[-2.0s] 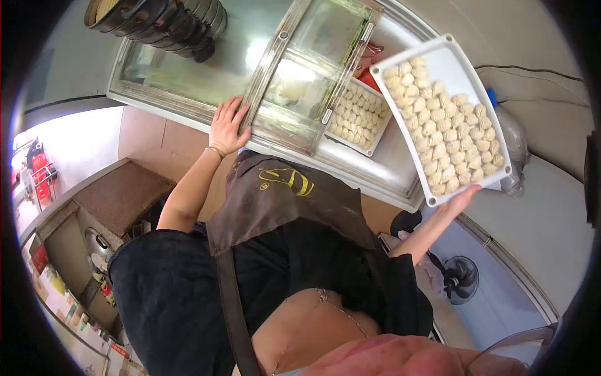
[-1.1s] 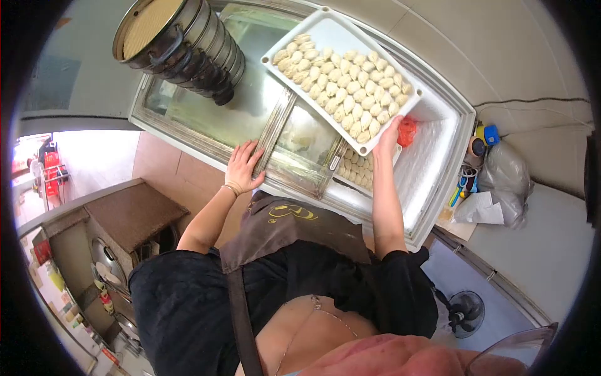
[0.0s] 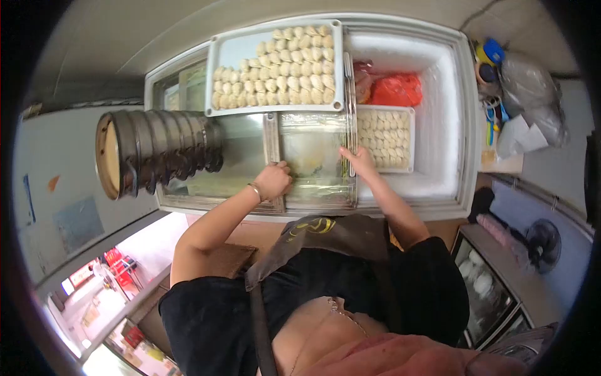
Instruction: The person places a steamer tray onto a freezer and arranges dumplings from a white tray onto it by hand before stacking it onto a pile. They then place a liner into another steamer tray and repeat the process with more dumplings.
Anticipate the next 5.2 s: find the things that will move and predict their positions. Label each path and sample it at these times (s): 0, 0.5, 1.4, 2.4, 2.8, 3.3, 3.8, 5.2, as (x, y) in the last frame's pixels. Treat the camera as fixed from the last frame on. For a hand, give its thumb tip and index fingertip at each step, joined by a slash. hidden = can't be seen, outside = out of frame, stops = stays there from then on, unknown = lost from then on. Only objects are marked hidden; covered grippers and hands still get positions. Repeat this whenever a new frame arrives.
white plastic dumpling tray: (275, 69) (275, 69) (288, 69) (423, 118) stops
sliding glass freezer lid: (277, 136) (371, 129) (364, 117) stops
round metal steamer tray with liner: (113, 155) (113, 155) (113, 155) (166, 175) (336, 176) (340, 164) (341, 165) (336, 171)
left hand: (287, 188)/(282, 185) (281, 186)/(274, 185) (175, 218)/(163, 216) (197, 248)/(189, 251) (335, 216)/(331, 211) (333, 205)/(332, 200) (333, 204)/(333, 199) (330, 204)/(322, 189)
right hand: (340, 151)/(343, 153) (459, 155)/(473, 146) (349, 75)/(341, 78) (434, 179)/(418, 172) (451, 126)/(449, 123) (435, 98)/(438, 95) (433, 101)/(439, 98) (363, 146)/(363, 136)

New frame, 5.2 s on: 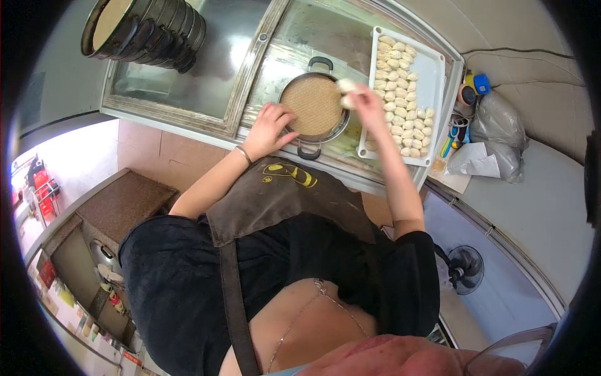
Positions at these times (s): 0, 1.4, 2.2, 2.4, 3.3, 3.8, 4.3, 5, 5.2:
white dumpling: (346, 86) (311, 96) stops
white dumpling: (348, 102) (320, 106) stops
white dumpling: hidden hidden (414, 75) (412, 75) (305, 113) hidden hidden (297, 118) (297, 117)
left hand: (296, 137)/(295, 119) (297, 142)/(301, 127) (292, 137)/(293, 125) (291, 136)/(293, 125) (304, 123)/(310, 108) (297, 123)/(308, 112) (296, 125)/(302, 112) (295, 127)/(302, 110) (293, 124)/(298, 107)
right hand: (349, 94)/(350, 87) (412, 69)/(418, 70) (405, 73)/(417, 71) (405, 75)/(416, 70) (307, 117)/(310, 110) (303, 128)/(310, 118) (306, 128)/(312, 118) (429, 111)/(431, 106) (430, 109)/(434, 106)

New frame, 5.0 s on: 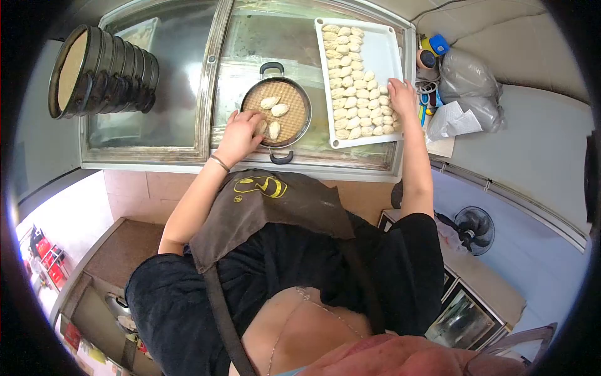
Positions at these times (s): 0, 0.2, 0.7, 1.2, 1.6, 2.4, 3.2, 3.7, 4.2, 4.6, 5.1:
white dumpling: hidden hidden (394, 84) (382, 89) (391, 83) (300, 114) (294, 121) stops
left hand: (261, 136)/(263, 118) (257, 134)/(257, 116) (251, 129)/(250, 113) (267, 111)/(271, 97) (268, 107)/(267, 97) (257, 106)/(258, 95) (254, 107)/(257, 102) (252, 110)/(256, 101) (251, 111)/(256, 102) (251, 112)/(251, 93) (245, 112)/(244, 94)
right hand: (390, 85)/(392, 80) (391, 83)/(395, 79) (389, 88)/(389, 81) (383, 96)/(384, 87) (387, 89)/(388, 79) (297, 120)/(297, 104) (295, 129)/(290, 114) (290, 131)/(291, 116) (294, 127)/(297, 114) (391, 98)/(396, 90) (393, 93)/(398, 90)

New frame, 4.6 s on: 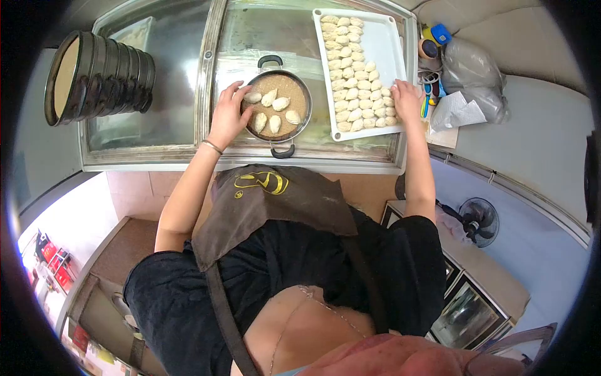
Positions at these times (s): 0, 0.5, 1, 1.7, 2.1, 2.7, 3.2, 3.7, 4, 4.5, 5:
white dumpling: hidden (396, 80) (293, 85) (295, 95) stops
white dumpling: hidden hidden hidden hidden hidden (401, 98) (274, 80) (263, 84) (267, 81) stops
left hand: (250, 107)/(249, 87) (243, 107)/(242, 89) (275, 108)/(278, 91) (282, 111)/(285, 100) (281, 112)/(285, 96) (252, 104)/(252, 89) (241, 108)/(239, 93) (231, 115)/(228, 102) (231, 116)/(228, 103) (228, 116)/(224, 104) (249, 108)/(253, 96)
right hand: (393, 89)/(399, 80) (395, 84)/(400, 81) (288, 90)/(296, 80) (299, 102)/(298, 86) (390, 89)/(392, 84) (400, 103)/(402, 91) (276, 85)/(278, 72) (268, 86)/(267, 79) (268, 87)/(270, 77) (266, 88)/(273, 80) (268, 87)/(276, 84)

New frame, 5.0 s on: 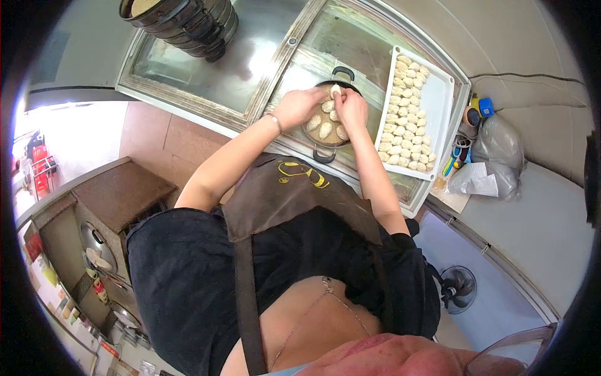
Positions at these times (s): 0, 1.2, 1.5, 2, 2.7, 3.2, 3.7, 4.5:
round metal steamer tray with liner: (152, 8) (152, 8) (152, 8) (152, 8) outside outside (344, 116) (330, 98)
left hand: (315, 105)/(323, 96) (311, 106)/(315, 100) (313, 105)/(314, 102) (261, 63)/(262, 41) (145, 6)/(160, 2) (159, 29)/(168, 25) (302, 153)/(295, 157) (300, 89)/(297, 87)
right hand: (336, 94)/(342, 95) (332, 95)/(341, 91) (331, 95)/(340, 92) (373, 100)/(372, 99) (377, 117)/(376, 116) (379, 120)/(377, 116) (378, 122)/(369, 123) (362, 86)/(360, 88)

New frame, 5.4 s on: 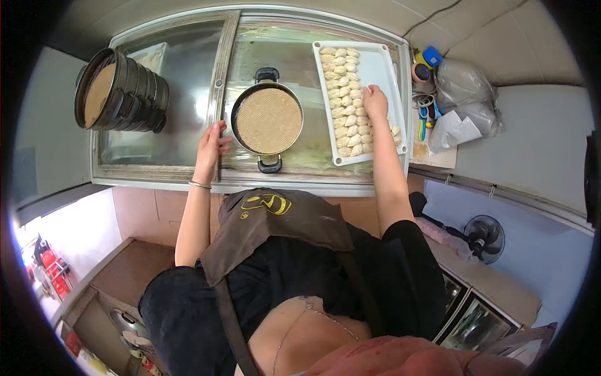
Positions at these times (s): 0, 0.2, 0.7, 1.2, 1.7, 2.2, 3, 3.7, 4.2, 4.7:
pair of white dumplings: hidden (366, 93) (366, 93) (266, 119) (268, 114) stops
white dumpling: hidden hidden hidden hidden hidden hidden (378, 109) (267, 140) stops
white dumpling: hidden hidden hidden hidden hidden hidden hidden hidden (383, 116) (281, 125)
left hand: (215, 125)/(223, 123) (205, 127)/(214, 126) (203, 127)/(209, 125) (260, 130)/(261, 108) (265, 127)/(261, 108) (254, 126)/(248, 105) (238, 129)/(233, 113) (262, 150)/(264, 128) (268, 146)/(265, 133) (269, 143)/(262, 133)
right hand: (363, 88)/(369, 86) (364, 89)/(372, 88) (362, 96)/(369, 90) (261, 128)/(261, 117) (278, 121)/(275, 103) (370, 108)/(374, 105) (366, 110)/(374, 104) (320, 107)/(323, 100) (381, 120)/(385, 112) (279, 136)/(284, 120)

